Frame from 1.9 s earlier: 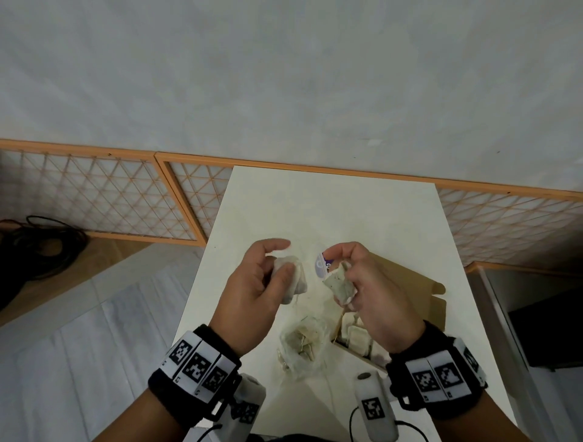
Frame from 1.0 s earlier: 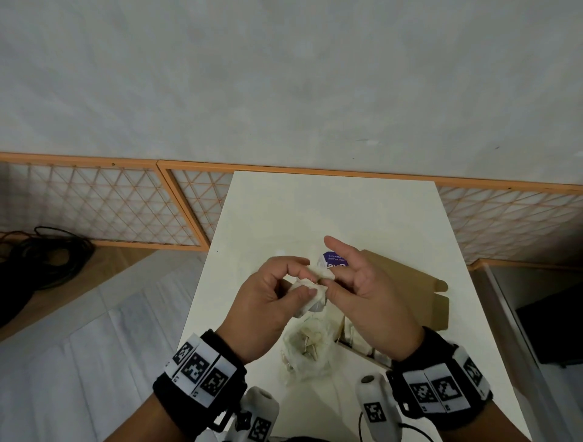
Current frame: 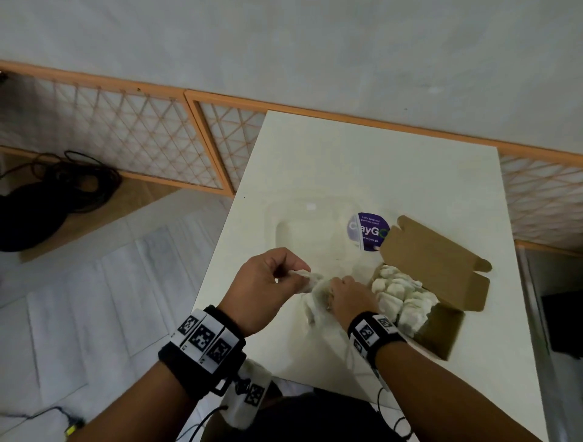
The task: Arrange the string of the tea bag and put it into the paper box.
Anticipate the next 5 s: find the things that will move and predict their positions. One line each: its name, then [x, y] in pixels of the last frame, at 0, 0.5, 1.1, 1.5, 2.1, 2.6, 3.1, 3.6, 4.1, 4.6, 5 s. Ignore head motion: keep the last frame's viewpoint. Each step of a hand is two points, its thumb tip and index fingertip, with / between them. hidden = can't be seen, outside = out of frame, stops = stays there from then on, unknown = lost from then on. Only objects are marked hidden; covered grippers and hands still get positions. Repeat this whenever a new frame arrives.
bunch of white tea bags: [305, 279] [310, 278] [361, 279] [351, 277] [343, 296] [326, 282] [315, 265] [310, 257] [331, 288] [313, 257] [316, 251]
white tea bag: hidden [361, 268] [385, 257] [385, 256] [379, 264] [370, 267] [359, 271] [355, 275] [396, 233] [399, 225] [386, 232]
left hand: [305, 278]/[304, 278] [307, 265]/[306, 267] [358, 272]/[362, 268] [348, 270]/[352, 268] [341, 287]/[356, 292] [328, 268]/[337, 272] [313, 253]/[321, 262] [312, 247]/[320, 250] [329, 279]/[339, 269] [310, 246]/[312, 245] [311, 240]/[310, 239]
right hand: [332, 290]/[335, 286] [358, 271]/[357, 266] [395, 255]/[390, 259] [402, 250]/[394, 258] [389, 259]/[388, 264] [330, 290]/[323, 275] [346, 275]/[344, 269] [356, 275]/[353, 275] [396, 226]/[397, 224] [400, 221]/[403, 221] [389, 223]/[391, 225]

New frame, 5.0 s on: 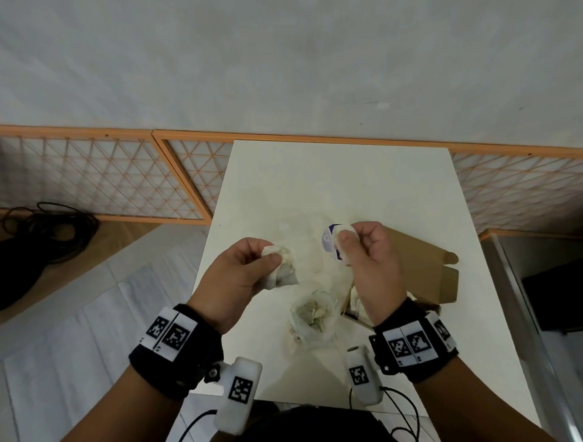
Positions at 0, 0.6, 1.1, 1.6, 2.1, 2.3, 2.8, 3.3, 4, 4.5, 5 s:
bunch of white tea bags: [281, 268] [302, 268] [387, 285] [429, 311] [420, 306] stops
white tea bag: [343, 241] [309, 267] hidden hidden hidden hidden hidden hidden hidden hidden hidden
white tea bag: hidden hidden hidden hidden hidden hidden hidden [309, 315] [325, 287] [317, 285] [311, 290]
left hand: [276, 258]/[274, 257] [301, 260]/[298, 259] [364, 287]/[366, 277] [322, 305]/[319, 303] [306, 315]/[307, 309] [306, 317]/[304, 309] [305, 325]/[301, 311] [304, 321]/[300, 305] [314, 296]/[319, 272] [319, 287]/[320, 268] [319, 301]/[317, 274]
right hand: [345, 232]/[347, 234] [316, 267]/[310, 263] [375, 286]/[377, 292] [431, 313]/[438, 314] [426, 300]/[436, 306] [424, 296]/[435, 299] [319, 317]/[315, 311] [316, 313]/[319, 312] [337, 286]/[331, 298] [328, 293]/[323, 279] [324, 293]/[319, 264]

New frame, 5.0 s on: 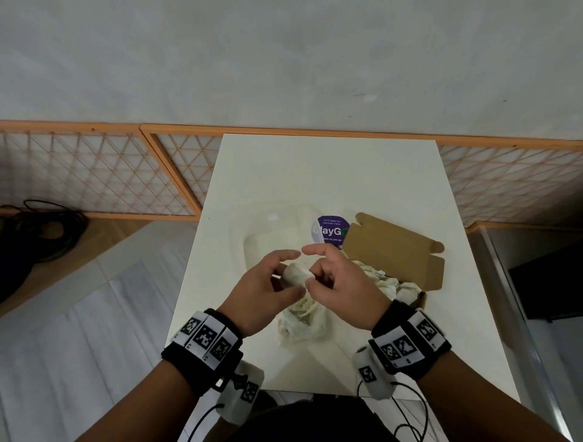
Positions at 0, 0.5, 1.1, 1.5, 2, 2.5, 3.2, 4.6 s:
white tea bag: [296, 276] [259, 303] [259, 299] [272, 283] [293, 273] [285, 255] [293, 259] [290, 259]
white tea bag: hidden hidden hidden [304, 286] [316, 266] [312, 242] [306, 261] [314, 259]
left hand: [303, 287]/[301, 261] [271, 305]/[258, 307] [270, 301]/[263, 302] [285, 287]/[284, 290] [299, 271]/[302, 272] [297, 254]/[297, 253] stops
right hand: [309, 279]/[304, 251] [302, 297]/[302, 294] [309, 299]/[313, 295] [314, 277]/[310, 281] [317, 250]/[309, 248] [325, 246]/[316, 239] [309, 259]/[315, 263] [318, 246]/[325, 250]

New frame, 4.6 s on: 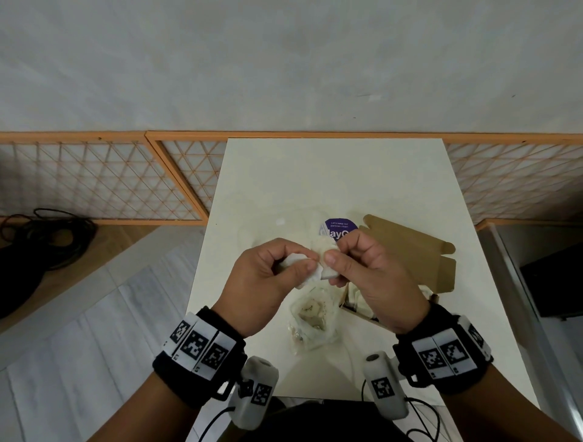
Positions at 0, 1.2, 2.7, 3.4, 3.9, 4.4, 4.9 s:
white tea bag: [302, 268] [297, 253] [260, 297] [314, 291] [314, 278] [307, 274] [304, 278]
white tea bag: [326, 267] [309, 257] hidden hidden hidden hidden hidden
white tea bag: hidden hidden hidden [330, 275] [332, 266] [321, 254] [332, 266]
left hand: [309, 264]/[311, 262] [301, 245]/[305, 244] [265, 289]/[267, 288] [311, 292]/[331, 286] [313, 282]/[327, 274] [315, 280]/[321, 272] [310, 281]/[317, 277]
right hand: [330, 254]/[336, 258] [312, 251]/[313, 250] [315, 296]/[321, 295] [336, 276]/[334, 273] [339, 245]/[326, 255] [335, 249]/[327, 257] [351, 229]/[341, 239]

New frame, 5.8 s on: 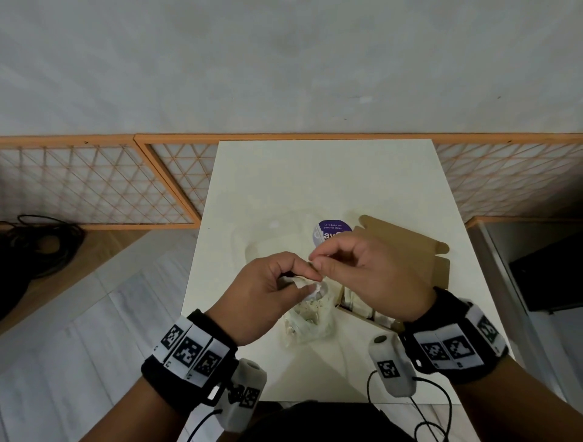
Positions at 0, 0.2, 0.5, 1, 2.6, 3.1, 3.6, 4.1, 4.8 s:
white tea bag: [307, 288] [295, 285] [298, 275] [287, 273] [420, 300] [415, 296] [408, 302] stops
white tea bag: hidden hidden hidden hidden hidden hidden hidden [328, 306] [291, 305]
left hand: [312, 286]/[319, 282] [309, 289]/[316, 284] [310, 279]/[313, 270] [297, 267]/[290, 242] [422, 294]/[422, 295] [409, 296]/[409, 295] [363, 259]/[361, 256] [330, 330]/[318, 310] [298, 310]/[284, 318]
right hand: [318, 260]/[313, 259] [325, 250]/[324, 258] [316, 254]/[312, 262] [304, 255]/[295, 260] unknown

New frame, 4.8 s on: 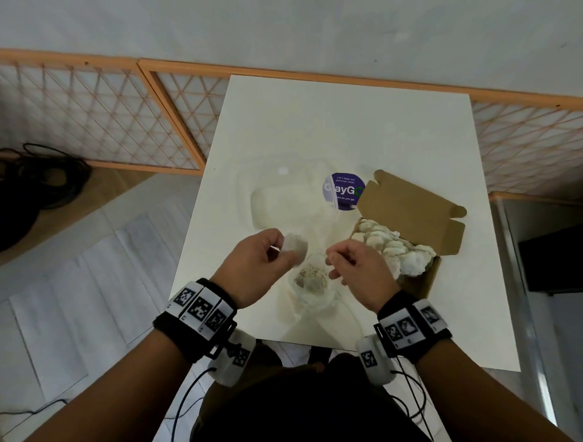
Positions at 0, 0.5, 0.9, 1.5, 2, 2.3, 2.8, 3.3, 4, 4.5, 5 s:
white tea bag: [294, 247] [275, 271] [277, 262] [323, 203] [337, 194] [327, 213] [295, 230] [285, 234] [301, 231] [317, 209] [330, 216]
white tea bag: hidden hidden hidden [362, 211] [351, 206] [329, 215] hidden hidden hidden hidden hidden
left hand: [302, 252]/[286, 260] [279, 272]/[266, 284] [282, 265]/[266, 275] [323, 207]/[322, 181] [341, 180]/[341, 201] [318, 200]/[314, 209] [288, 224]/[283, 231] [279, 229]/[274, 237] [287, 217]/[289, 213] [297, 196]/[318, 202] [333, 202]/[328, 212]
right hand: [333, 253]/[329, 254] [313, 283]/[313, 277] [318, 270]/[328, 271] [378, 211]/[380, 216] [364, 203]/[369, 206] [346, 220]/[346, 221] [307, 283]/[307, 288] [307, 274]/[314, 276] [342, 227]/[345, 219] [354, 205]/[352, 211] [340, 205]/[341, 204]

